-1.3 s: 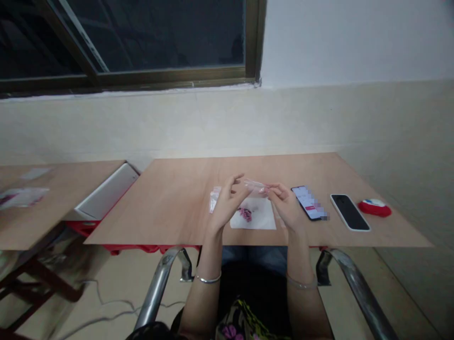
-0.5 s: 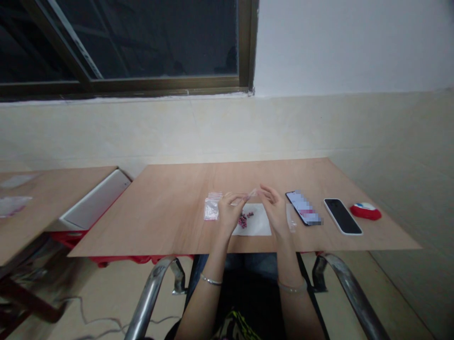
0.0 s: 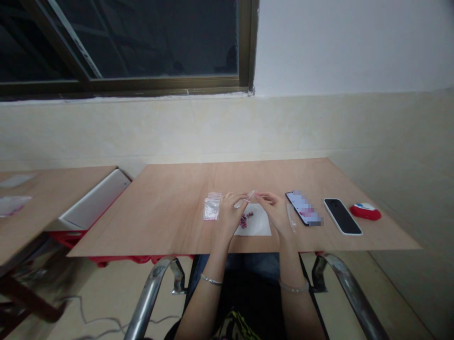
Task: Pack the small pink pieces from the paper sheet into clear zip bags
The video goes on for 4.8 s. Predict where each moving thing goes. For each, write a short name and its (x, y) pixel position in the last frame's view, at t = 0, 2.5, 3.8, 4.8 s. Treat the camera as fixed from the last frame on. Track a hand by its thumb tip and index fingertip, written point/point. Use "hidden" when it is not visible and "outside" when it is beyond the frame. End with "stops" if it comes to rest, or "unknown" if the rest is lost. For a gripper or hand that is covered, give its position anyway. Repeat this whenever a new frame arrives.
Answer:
small clear zip bag: (252, 196) (248, 209) (237, 205) (234, 200)
left hand: (248, 200)/(250, 198) (255, 226)/(257, 205) (240, 212)/(237, 197) (239, 201)/(235, 192)

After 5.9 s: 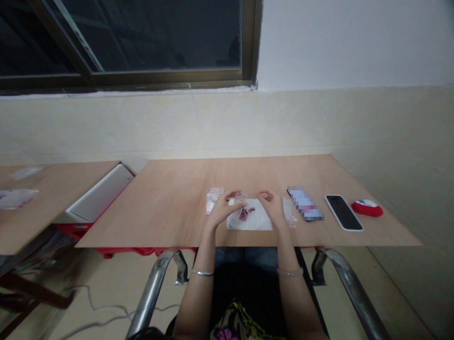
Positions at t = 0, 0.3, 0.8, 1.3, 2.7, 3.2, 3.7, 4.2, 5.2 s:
right hand: (257, 195)/(257, 195) (251, 197)/(249, 197) (254, 202)/(252, 199) (249, 212)/(249, 212) (250, 197)/(249, 197) (253, 216)/(252, 214) (252, 214)/(252, 210) (251, 211)/(250, 211) (252, 197)/(250, 197)

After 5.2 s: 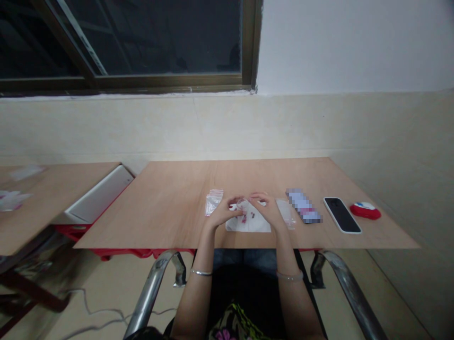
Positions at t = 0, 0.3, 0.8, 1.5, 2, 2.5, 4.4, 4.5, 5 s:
small clear zip bag: (241, 205) (241, 206) (241, 206) (239, 208) (246, 210) (262, 194) (245, 177) (245, 169) (252, 151)
left hand: (245, 213)/(246, 198) (245, 213)/(246, 198) (246, 212)/(247, 198) (244, 214)/(244, 200) (253, 219)/(253, 202) (263, 195)/(262, 179) unknown
right hand: (251, 199)/(249, 198) (253, 208)/(253, 206) (251, 212)/(251, 213) (259, 199)/(260, 200) (253, 209)/(251, 209) (262, 198)/(260, 175) (241, 180)/(247, 168) (242, 172)/(247, 160) (246, 151)/(255, 143)

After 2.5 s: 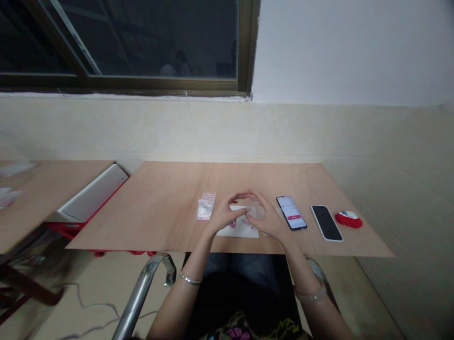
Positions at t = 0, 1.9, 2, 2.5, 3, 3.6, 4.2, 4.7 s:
small clear zip bag: (248, 209) (235, 189) (235, 181) (241, 165) (239, 170) (239, 175) (240, 176) (244, 175)
right hand: (248, 213)/(247, 191) (230, 192)/(237, 179) (231, 184)/(238, 172) (236, 165)/(245, 156) (233, 170)/(244, 160) (234, 177)/(245, 165) (236, 175)/(247, 165) (239, 173)/(252, 165)

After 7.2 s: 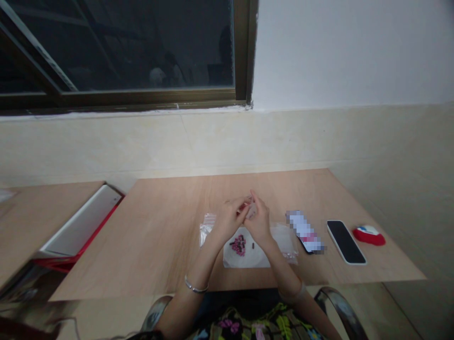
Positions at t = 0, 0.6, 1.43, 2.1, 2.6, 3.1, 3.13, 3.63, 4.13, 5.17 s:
left hand: (250, 207)/(254, 204) (235, 207)/(236, 202) (238, 237)/(238, 239) (236, 235)/(238, 238) unknown
right hand: (240, 212)/(252, 190) (251, 206)/(263, 191) (252, 208)/(263, 191) (248, 211)/(261, 192) (248, 213)/(260, 194) (246, 213)/(258, 194) (246, 213)/(258, 194) (247, 213)/(259, 194) (243, 217)/(254, 197) (249, 212)/(261, 196)

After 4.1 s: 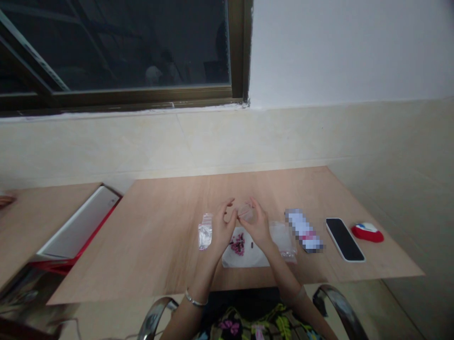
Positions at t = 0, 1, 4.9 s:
small clear zip bag: (245, 212) (251, 212) (241, 266)
left hand: (235, 211)/(234, 201) (246, 221)/(248, 221) (245, 246)/(249, 248)

